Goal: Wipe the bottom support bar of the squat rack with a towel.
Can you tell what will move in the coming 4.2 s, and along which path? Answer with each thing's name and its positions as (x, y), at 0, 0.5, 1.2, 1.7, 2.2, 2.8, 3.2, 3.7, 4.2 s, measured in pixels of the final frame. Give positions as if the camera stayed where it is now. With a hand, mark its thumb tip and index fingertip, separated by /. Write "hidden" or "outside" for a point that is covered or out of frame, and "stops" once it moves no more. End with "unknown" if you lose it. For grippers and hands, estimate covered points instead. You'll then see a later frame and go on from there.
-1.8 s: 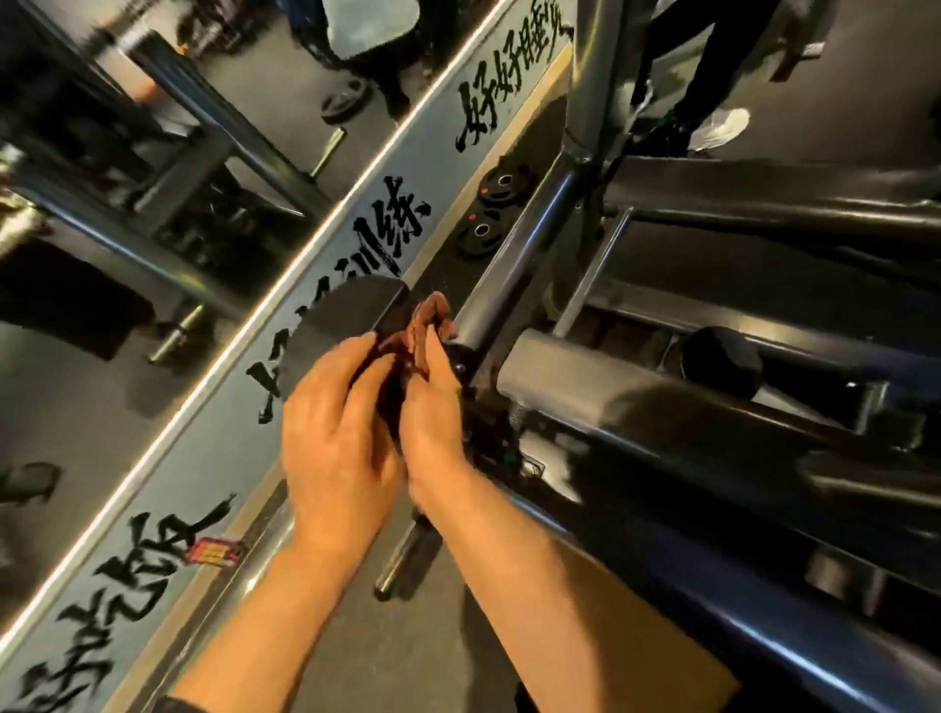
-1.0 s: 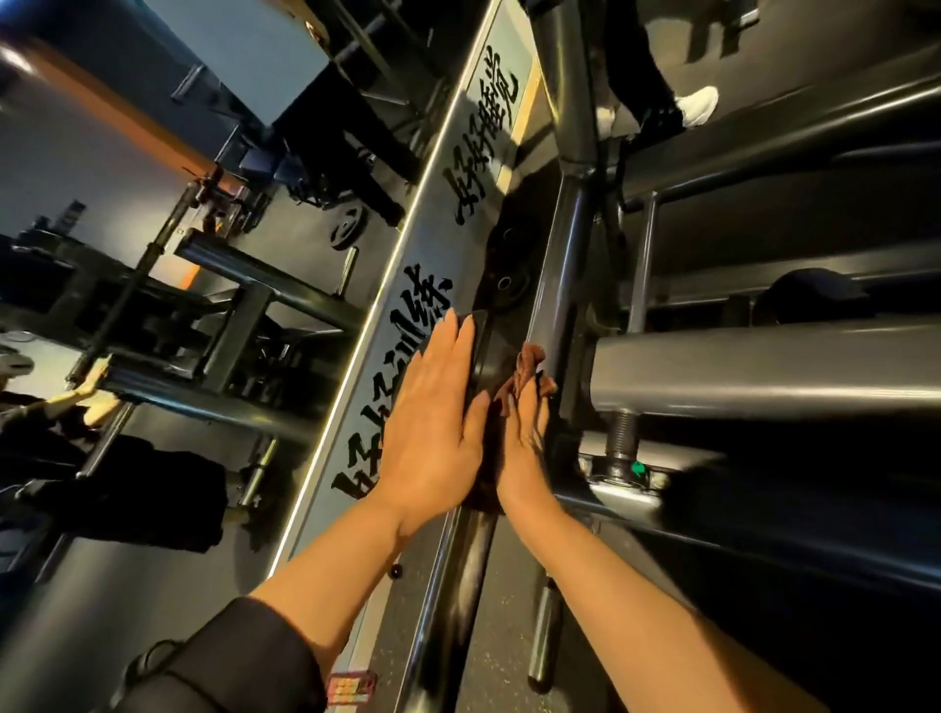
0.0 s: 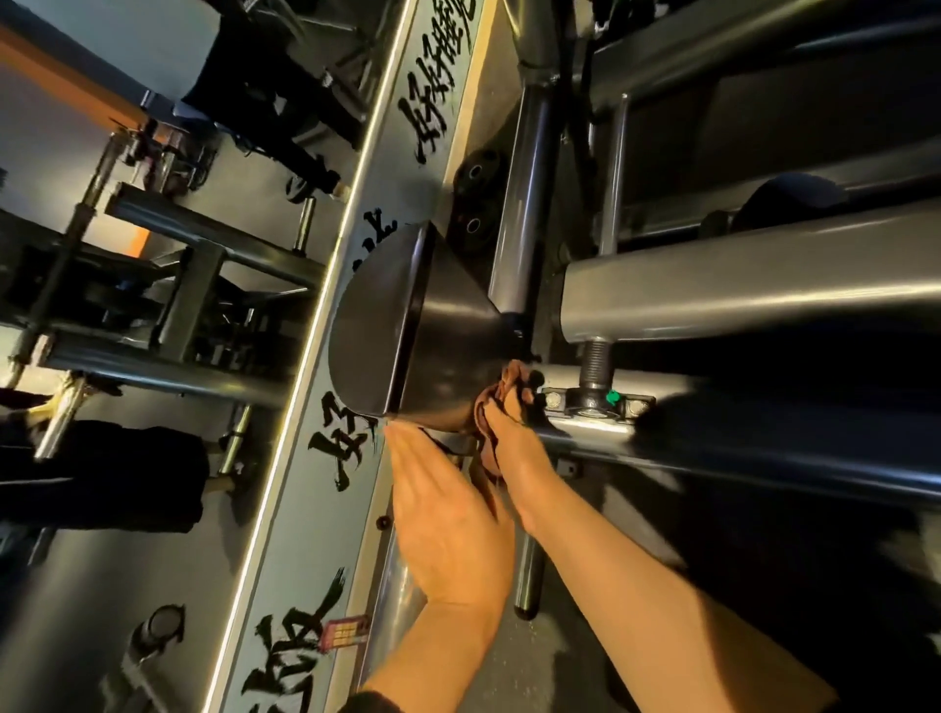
brown towel: (500, 400) (513, 398) (477, 322) (828, 434) outside hidden outside hidden outside
left hand: (487, 475)/(419, 408) (482, 488)/(405, 425) (481, 485)/(412, 426) (783, 403)/(816, 372) outside unknown
right hand: (482, 406)/(491, 389) (489, 378)/(509, 371) (455, 333)/(468, 293) (843, 415)/(798, 362) outside unknown

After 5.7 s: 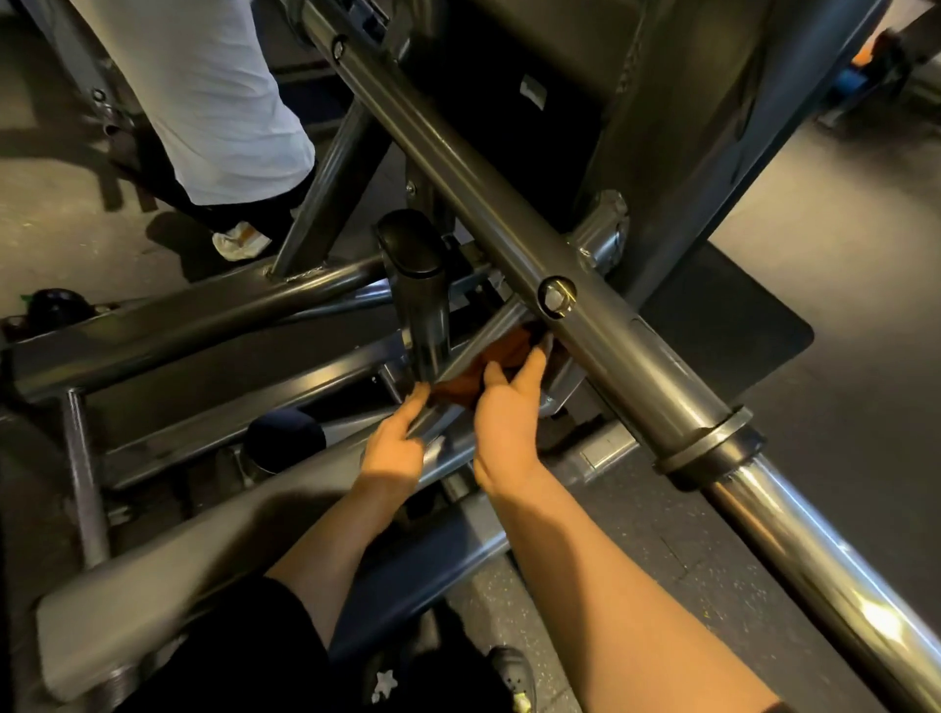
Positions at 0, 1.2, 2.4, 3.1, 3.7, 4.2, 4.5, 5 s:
brown towel: (485, 368) (445, 356) (450, 456) (471, 400) (508, 384) (487, 409) (713, 323) (591, 306)
left hand: (420, 442)/(425, 387) (439, 356)/(448, 339) (455, 510)/(468, 473) (448, 492)/(396, 431) (451, 492)/(388, 428) (461, 403)/(479, 395) (616, 341)/(632, 304) (535, 316)/(585, 230)
right hand: (488, 367)/(527, 330) (502, 375)/(493, 333) (450, 477)/(451, 445) (475, 437)/(457, 406) (494, 403)/(491, 379) (497, 455)/(471, 408) (680, 405)/(660, 374) (588, 306)/(591, 286)

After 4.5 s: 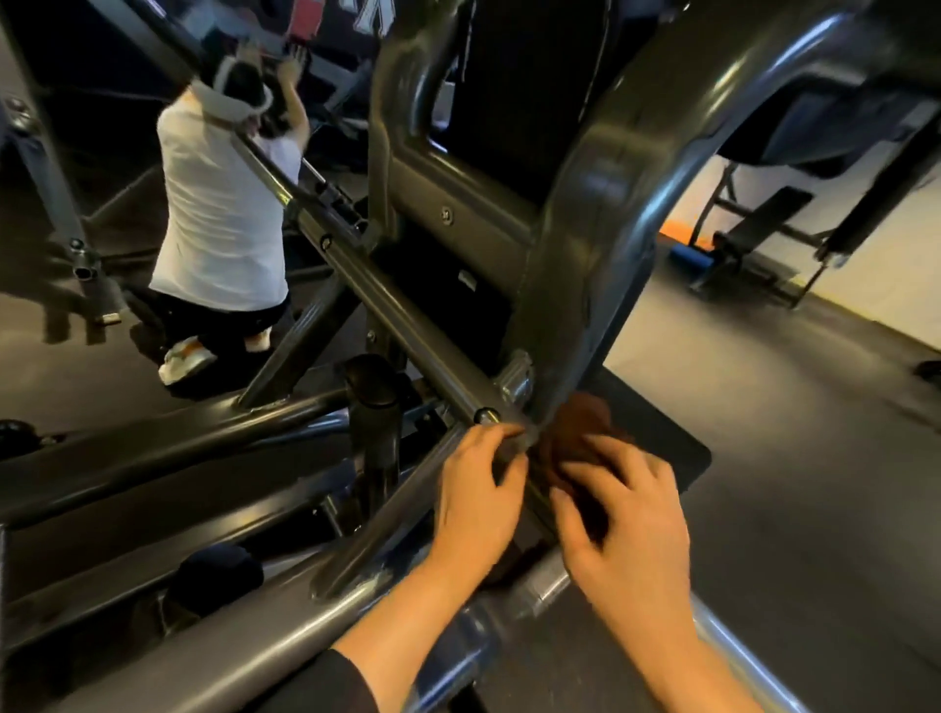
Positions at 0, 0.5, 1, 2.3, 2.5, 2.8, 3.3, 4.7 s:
brown towel: (573, 437) (509, 430) (562, 482) (653, 571) (711, 662) (617, 563) outside outside
left hand: (524, 453)/(532, 427) (469, 438)/(501, 378) (470, 448)/(499, 386) (573, 505)/(612, 458) (578, 515)/(619, 470) (579, 512)/(619, 471) (620, 543)/(610, 507) outside
right hand: (559, 489)/(550, 472) (506, 430)/(508, 415) (564, 545)/(558, 507) (641, 582)/(648, 510) outside/(689, 639) (613, 575)/(632, 536) outside outside

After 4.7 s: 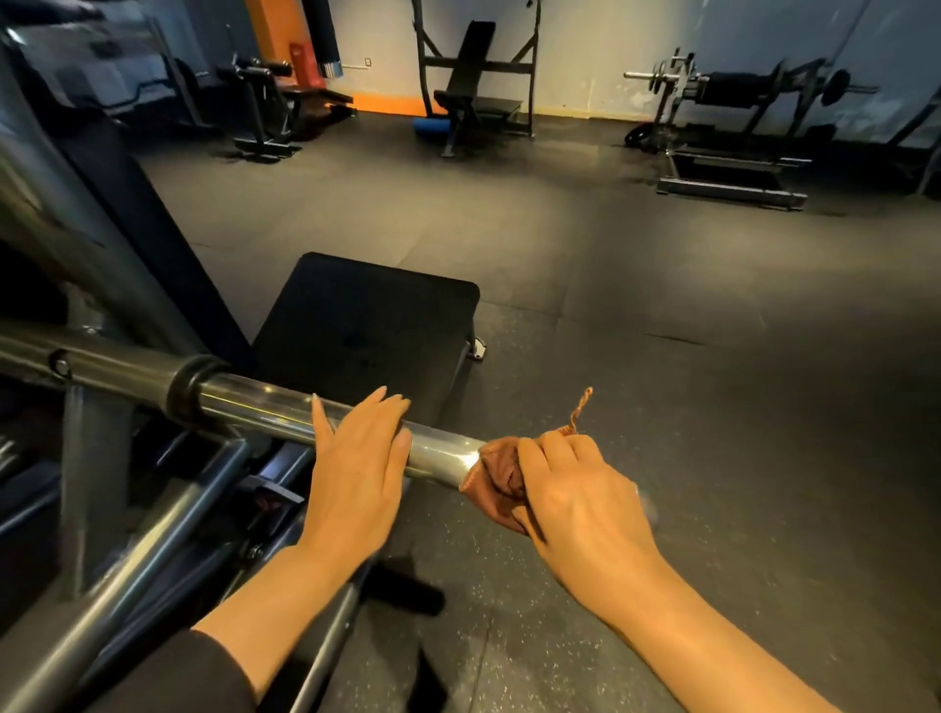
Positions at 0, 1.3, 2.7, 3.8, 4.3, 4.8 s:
brown towel: (503, 479) (39, 345) outside outside outside outside
left hand: (400, 427)/(406, 403) (80, 364)/(29, 311) outside outside outside outside
right hand: (536, 550)/(532, 494) (65, 311)/(39, 315) outside outside outside outside

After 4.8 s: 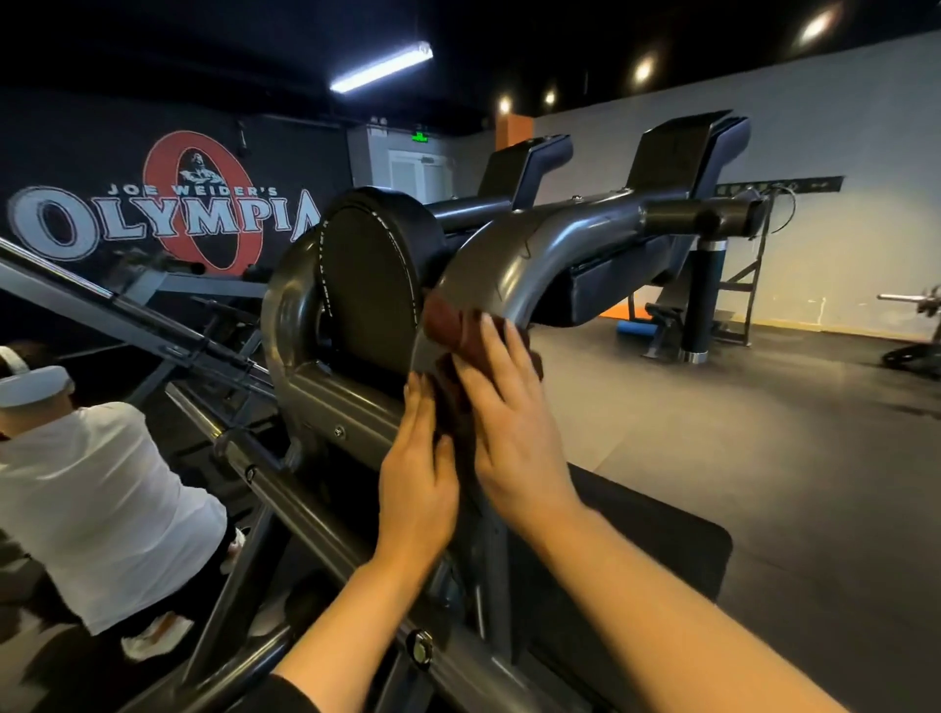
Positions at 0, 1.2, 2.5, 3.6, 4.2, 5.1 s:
brown towel: (463, 335) (458, 483) (395, 564) (340, 381) (417, 529) (490, 552)
left hand: (442, 434)/(423, 370) (431, 544)/(417, 484) (378, 527)/(385, 498) (342, 397)/(337, 363) (403, 519)/(417, 505) (466, 587)/(430, 518)
right hand: (464, 404)/(456, 350) (461, 547)/(437, 510) (415, 566)/(386, 522) (407, 476)/(417, 434) (412, 580)/(404, 517) (484, 562)/(509, 518)

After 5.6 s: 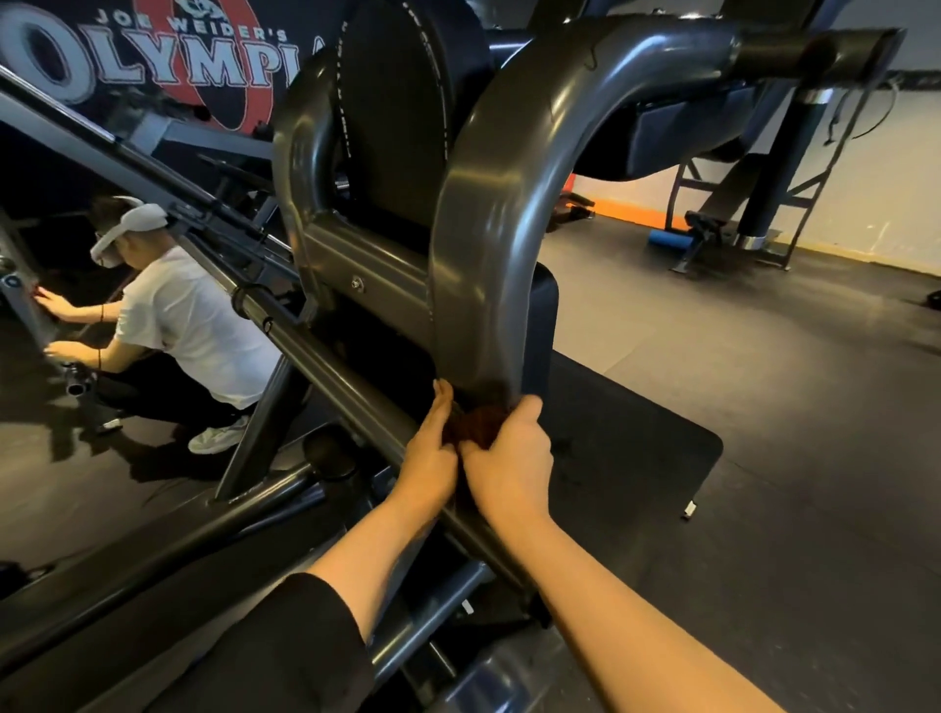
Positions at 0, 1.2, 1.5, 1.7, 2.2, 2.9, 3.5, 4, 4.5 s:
brown towel: (479, 423) (328, 510) (332, 529) (319, 510) (321, 534) (327, 543) (337, 550) (336, 556) (330, 573)
left hand: (458, 437)/(447, 377) (334, 512)/(314, 495) (340, 537)/(325, 518) (330, 513)/(316, 501) (323, 538)/(309, 525) (287, 596)/(292, 575) (318, 629)/(327, 623) (290, 655)/(290, 649) (285, 656)/(281, 657)
right hand: (469, 439)/(500, 410) (368, 551)/(361, 503) (365, 556)/(359, 517) (342, 500)/(321, 452) (330, 523)/(313, 501) (352, 553)/(328, 530) (342, 582)/(343, 550) (334, 576)/(344, 560) (321, 586)/(343, 569)

